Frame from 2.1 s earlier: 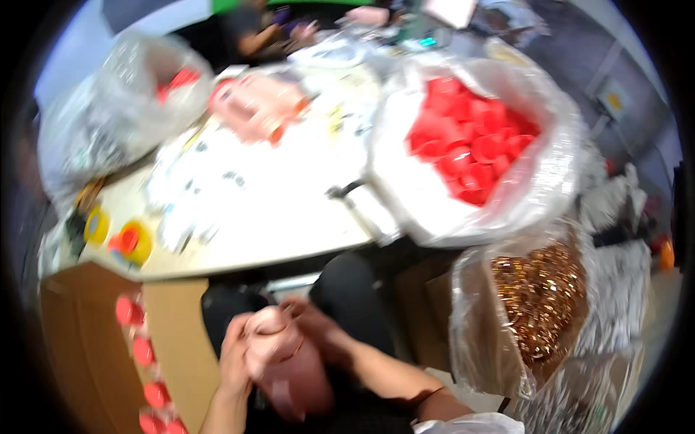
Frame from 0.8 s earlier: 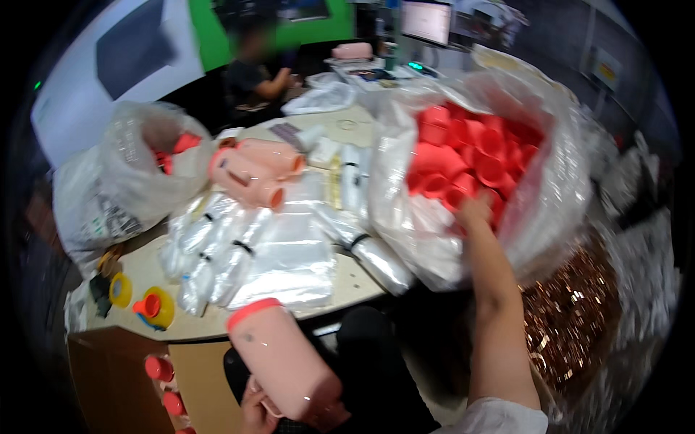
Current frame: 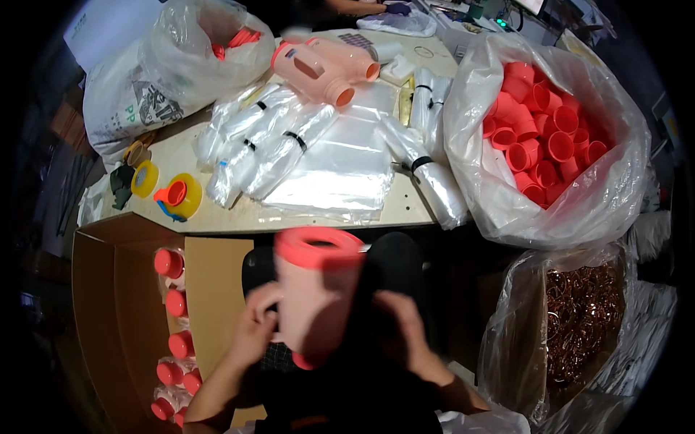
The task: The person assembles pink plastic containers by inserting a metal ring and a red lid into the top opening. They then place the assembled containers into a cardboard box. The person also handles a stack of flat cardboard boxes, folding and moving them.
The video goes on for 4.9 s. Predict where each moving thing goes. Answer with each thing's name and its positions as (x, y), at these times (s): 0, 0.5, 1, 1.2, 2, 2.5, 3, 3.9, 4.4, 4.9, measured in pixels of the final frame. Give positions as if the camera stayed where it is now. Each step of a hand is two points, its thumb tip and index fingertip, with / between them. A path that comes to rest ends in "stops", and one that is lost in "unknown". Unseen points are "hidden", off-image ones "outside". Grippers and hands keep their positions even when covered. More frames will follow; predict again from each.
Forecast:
pink plastic jug: (316, 295) (364, 314) (359, 309) (359, 309) (311, 299) (135, 316) (171, 330) hidden hidden hidden
pink plastic jug: (311, 74) (311, 74) (311, 74) (311, 74) (311, 74) (311, 74) (311, 74) (335, 271) (314, 319) (335, 323)
red plastic lid: (309, 359) (315, 344) hidden hidden hidden (137, 346) (162, 325) hidden hidden hidden
clear plastic bag: hidden (337, 175) (356, 167) (360, 173) (299, 293) (133, 308) (172, 330) hidden hidden hidden
copper metal ring: hidden hidden hidden hidden hidden hidden hidden hidden (558, 310) (540, 310)
left hand: (270, 313)/(270, 286) (338, 203)/(330, 203) (356, 216)/(362, 223) (363, 233)/(368, 240) (291, 343)/(271, 320) (160, 359)/(163, 354) (176, 347)/(181, 344) (246, 248)/(235, 217) (272, 260)/(303, 241) (321, 292)/(335, 262)
right hand: (375, 330)/(380, 296) (398, 286)/(384, 247) (373, 231)/(379, 233) (368, 250)/(370, 244) (340, 370)/(347, 332) (209, 406)/(171, 359) (304, 236)/(304, 218) (368, 228)/(365, 189) (557, 304)/(560, 305) (535, 316)/(537, 313)

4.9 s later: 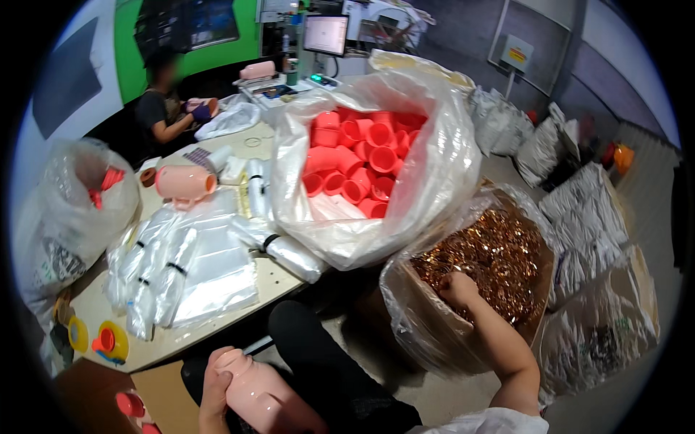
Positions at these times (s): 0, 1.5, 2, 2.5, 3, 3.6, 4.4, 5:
pink plastic jug: (264, 396) (253, 405) (264, 407) (265, 400) (213, 357) (254, 371) (219, 368) (202, 362)
red plastic lid: hidden hidden hidden hidden hidden hidden (363, 201) (288, 395)
copper metal ring: (443, 286) (250, 387) (262, 397) (257, 391) (220, 404) (245, 405) (272, 404) (265, 398)
left hand: (228, 374)/(232, 350) (243, 389)/(227, 370) (228, 388)/(233, 370) (235, 363)/(236, 357) (222, 393)/(226, 380) (232, 395)/(229, 383) (197, 396)/(202, 384) (175, 396)/(184, 377)
right hand: (442, 294)/(442, 291) (260, 377)/(262, 363) (256, 365)/(253, 361) (239, 361)/(229, 347) (257, 428)/(230, 407) (307, 167)/(300, 149) (360, 203)/(357, 191) (289, 404)/(273, 376)

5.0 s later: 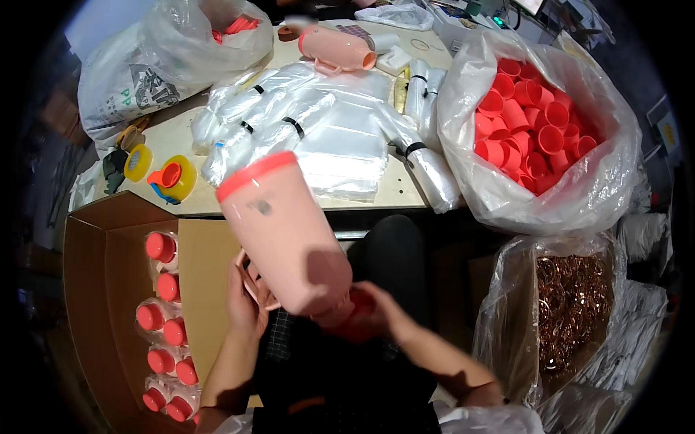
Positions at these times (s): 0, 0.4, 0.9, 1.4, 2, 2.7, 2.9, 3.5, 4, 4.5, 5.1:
pink plastic jug: (287, 239) (361, 301) (371, 287) (368, 284) (368, 284) (294, 286) (197, 273) (152, 287) (146, 280) stops
pink plastic jug: (337, 49) (337, 49) (337, 49) (337, 49) (337, 49) (337, 49) (337, 49) (337, 49) (338, 49) (384, 169) (328, 312)
red plastic lid: (354, 315) (311, 349) hidden hidden hidden (326, 346) (278, 329) (145, 282) (139, 275) stops
clear plastic bag: hidden hidden (329, 158) (357, 166) (364, 188) (295, 278) (199, 265) (154, 289) (147, 281) stops
left hand: (230, 263)/(251, 245) (310, 314)/(320, 300) (323, 175)/(319, 180) (346, 188)/(356, 195) (341, 197)/(344, 202) (278, 338)/(264, 317) (223, 340)/(220, 331) (159, 300)/(163, 297) (158, 307)/(144, 302) (278, 193)/(252, 151) (315, 270)/(325, 241)
right hand: (350, 326)/(348, 287) (438, 250)/(420, 226) (386, 238)/(383, 234) (389, 207)/(385, 206) (409, 211)/(410, 207) (330, 358)/(332, 331) (269, 357)/(262, 303) (301, 234)/(304, 197) (362, 68)/(379, 50) (396, 166)/(429, 104) (544, 272)/(545, 268)

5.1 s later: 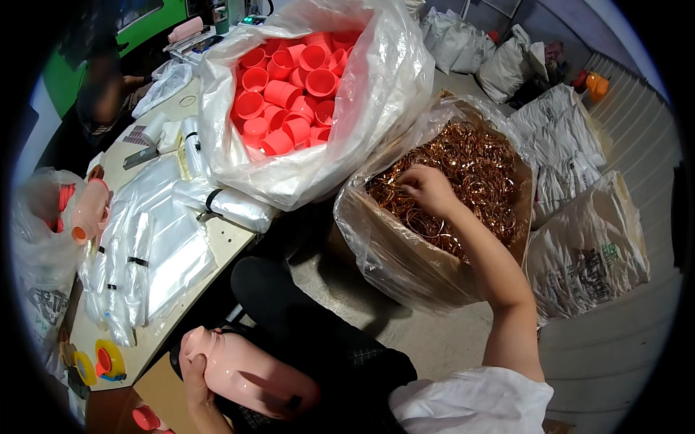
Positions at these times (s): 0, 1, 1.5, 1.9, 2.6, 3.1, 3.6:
pink plastic jug: (250, 374) (241, 369) (236, 379) (232, 384) (238, 391) (240, 388) (237, 365)
copper metal ring: (404, 189) (213, 294) (228, 356) (227, 366) (234, 359) (248, 359) (246, 332)
left hand: (199, 357)/(202, 328) (181, 348)/(188, 318) (214, 358)/(199, 338) (214, 372)/(203, 356) (220, 371)/(214, 354) (227, 350)/(224, 340) (228, 320)/(221, 313)
right hand: (404, 188)/(402, 184) (247, 257)/(238, 249) (234, 341)/(223, 334) (235, 354)/(229, 344) (238, 334)/(231, 330) (219, 334)/(220, 339) (231, 334)/(216, 302)

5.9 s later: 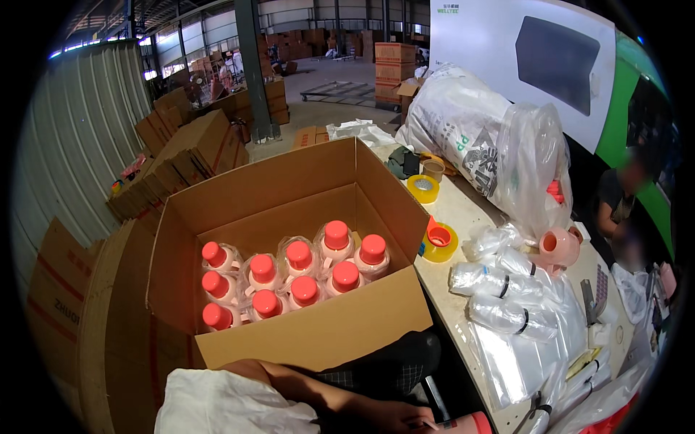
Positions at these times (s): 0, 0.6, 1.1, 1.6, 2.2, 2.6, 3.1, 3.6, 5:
pink plastic jug: (462, 425) (464, 424) (460, 418) (449, 388) (433, 409) (460, 432) outside outside outside
red plastic lid: hidden hidden hidden hidden (356, 419) (368, 422) (383, 426) hidden hidden
left hand: outside/(433, 430) (423, 433)/(435, 427) (422, 418)/(426, 421) (416, 383)/(430, 383) (403, 409)/(423, 401) outside (448, 381)/(445, 383) (498, 366)/(500, 362) (511, 360)/(507, 362)

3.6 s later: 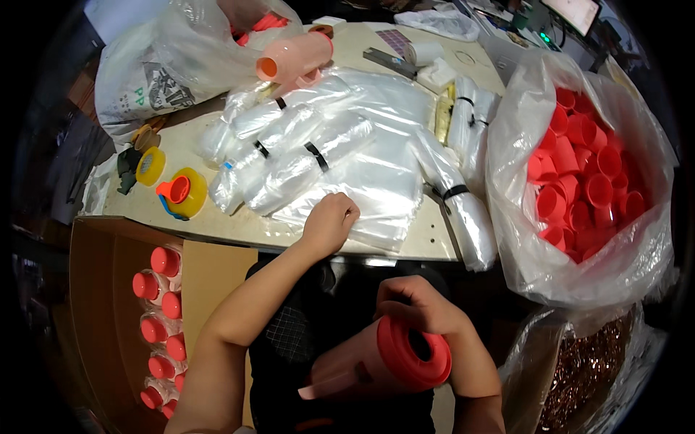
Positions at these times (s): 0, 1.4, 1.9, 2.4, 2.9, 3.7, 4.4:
pink plastic jug: (375, 360) (372, 352) (367, 351) (362, 352) (362, 352) (320, 338) (140, 357)
clear plastic bag: (364, 184) (370, 172) (369, 164) (391, 177) (419, 206) (329, 313) (141, 360)
left hand: (351, 211)/(348, 205) (359, 190)/(358, 195) (347, 165)/(342, 168) (364, 236)/(373, 243) (401, 258)/(394, 244) (308, 358)/(291, 335) (138, 362)/(144, 362)
right hand: (383, 309)/(383, 315) (378, 302)/(376, 306) (375, 298)/(375, 305) (406, 254)/(404, 248) (409, 262)/(411, 249) (359, 339)/(372, 303) (181, 391)/(155, 364)

